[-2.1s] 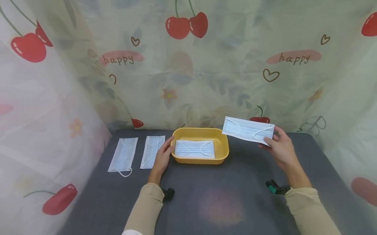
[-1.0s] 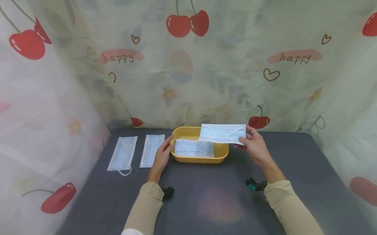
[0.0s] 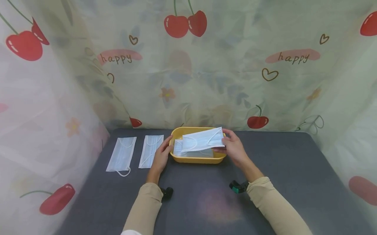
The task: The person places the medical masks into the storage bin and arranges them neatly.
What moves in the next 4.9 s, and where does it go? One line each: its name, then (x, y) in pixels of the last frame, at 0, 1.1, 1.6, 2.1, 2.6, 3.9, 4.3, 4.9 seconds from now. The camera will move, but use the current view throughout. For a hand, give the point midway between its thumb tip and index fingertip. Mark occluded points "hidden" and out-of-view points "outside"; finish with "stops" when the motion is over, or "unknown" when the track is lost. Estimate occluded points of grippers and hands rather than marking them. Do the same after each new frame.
light blue medical mask: (203, 140) (193, 142) (192, 142) (191, 146) (192, 146) stops
right hand: (221, 134) (210, 135) (208, 136) (204, 137) (205, 138) (216, 135) (219, 140) (221, 144)

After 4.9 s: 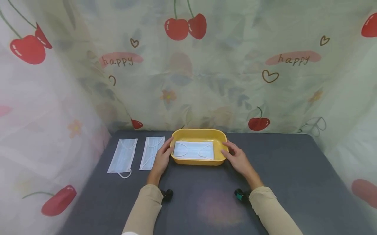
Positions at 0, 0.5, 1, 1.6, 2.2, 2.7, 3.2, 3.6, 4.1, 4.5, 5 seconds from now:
left hand: (174, 140) (174, 141) (174, 140) (172, 140) (164, 141) (156, 147) (150, 153) (148, 155) (148, 156) (145, 155) (139, 151)

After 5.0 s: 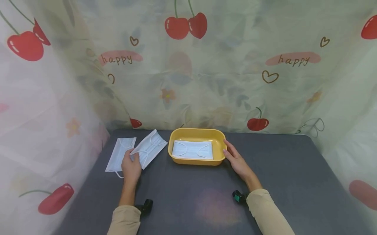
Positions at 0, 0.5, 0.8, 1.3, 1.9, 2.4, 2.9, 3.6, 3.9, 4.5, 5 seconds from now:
light blue medical mask: (148, 149) (146, 144) (144, 139) (156, 134) (171, 134) (180, 134) (186, 134) (193, 141) (195, 143) (195, 146) (195, 148)
left hand: (138, 150) (135, 145) (134, 141) (145, 132) (159, 129) (168, 128) (175, 129) (183, 134) (184, 135) (185, 138) (184, 139)

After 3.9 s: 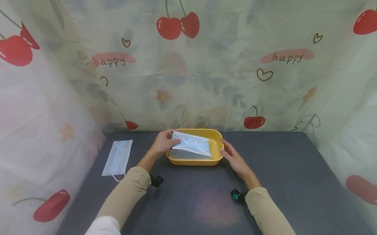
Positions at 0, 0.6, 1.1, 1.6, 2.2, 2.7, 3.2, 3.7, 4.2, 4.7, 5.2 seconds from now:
left hand: (181, 136) (182, 139) (181, 140) (179, 140) (174, 138) (171, 135) (167, 136) unknown

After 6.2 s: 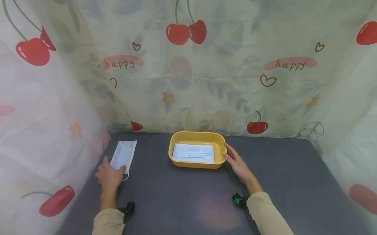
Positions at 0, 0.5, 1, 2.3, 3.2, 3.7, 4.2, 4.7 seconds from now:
light blue medical mask: (123, 156) (122, 157) (122, 155) (128, 147) (137, 139) (142, 139) (151, 136) (163, 135)
left hand: (118, 160) (117, 164) (120, 166) (117, 153) (125, 144) (129, 140) (137, 137) (148, 135)

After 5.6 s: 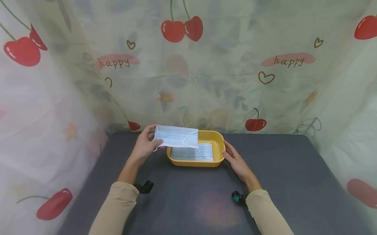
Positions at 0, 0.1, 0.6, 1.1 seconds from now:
light blue medical mask: (176, 137) (177, 136) (185, 137) (191, 142)
left hand: (161, 132) (163, 132) (171, 131) (178, 133)

